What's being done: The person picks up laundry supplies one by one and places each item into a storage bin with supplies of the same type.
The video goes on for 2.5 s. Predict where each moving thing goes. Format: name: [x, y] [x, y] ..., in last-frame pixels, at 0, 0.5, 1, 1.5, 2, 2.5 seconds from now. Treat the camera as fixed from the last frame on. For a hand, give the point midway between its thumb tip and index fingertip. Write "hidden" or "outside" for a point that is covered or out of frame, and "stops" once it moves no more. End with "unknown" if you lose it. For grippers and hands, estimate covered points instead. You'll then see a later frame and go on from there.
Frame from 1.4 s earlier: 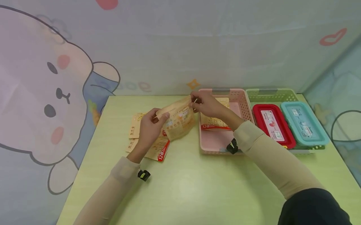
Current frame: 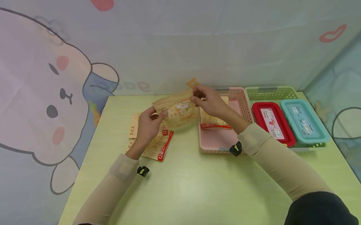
yellow laundry sachet pouch: [177, 110] [178, 103] [184, 97] [191, 94] [202, 92] [213, 89]
left hand: [167, 110] [169, 104] [173, 100] [180, 100] [189, 97] [199, 93]
right hand: [189, 99] [194, 98] [199, 92] [205, 89] [216, 86] [227, 84]

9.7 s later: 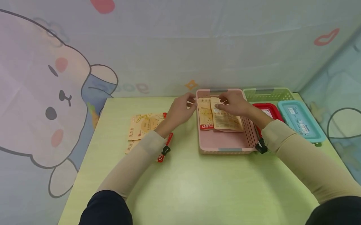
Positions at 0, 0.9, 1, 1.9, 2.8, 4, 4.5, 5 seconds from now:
yellow laundry sachet pouch: [147, 126] [147, 126] [147, 126] [147, 126] [148, 126] [148, 126] [150, 123] [152, 118]
left hand: [194, 101] [174, 102] [170, 102] [147, 106] [137, 123] [136, 126] [137, 120] [141, 113]
right hand: [214, 102] [206, 102] [205, 103] [192, 103] [173, 104] [156, 112] [160, 115] [163, 115]

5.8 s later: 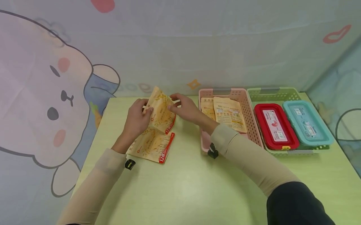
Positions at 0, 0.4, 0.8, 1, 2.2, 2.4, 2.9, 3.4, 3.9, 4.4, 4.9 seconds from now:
yellow laundry sachet pouch: [160, 111] [165, 112] [168, 113] [169, 113] [167, 104] [169, 101] [175, 92] [183, 86] [194, 84] [199, 84] [205, 86]
left hand: [154, 106] [158, 106] [159, 107] [159, 108] [160, 116] [159, 113] [164, 102] [168, 96] [176, 94] [181, 94] [187, 95]
right hand: [168, 103] [170, 99] [173, 101] [174, 102] [181, 97] [184, 94] [191, 89] [200, 84] [209, 81] [214, 81] [219, 82]

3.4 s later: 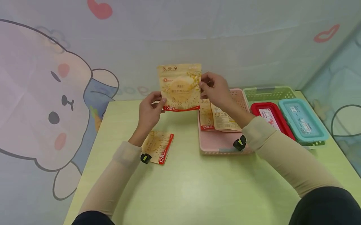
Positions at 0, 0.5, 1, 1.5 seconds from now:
yellow laundry sachet pouch: [180, 88] [190, 86] [196, 85] [201, 87]
left hand: [166, 98] [174, 95] [179, 95] [184, 96]
right hand: [197, 85] [206, 82] [211, 82] [216, 82]

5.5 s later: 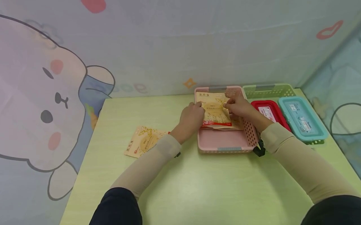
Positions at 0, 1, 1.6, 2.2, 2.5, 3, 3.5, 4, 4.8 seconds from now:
left hand: [199, 115] [199, 115] [199, 106] [177, 106] [163, 110] [146, 114] [139, 128] [137, 135] [138, 135]
right hand: [220, 102] [219, 105] [213, 103] [198, 103] [191, 106] [179, 114] [170, 124] [165, 135] [165, 139]

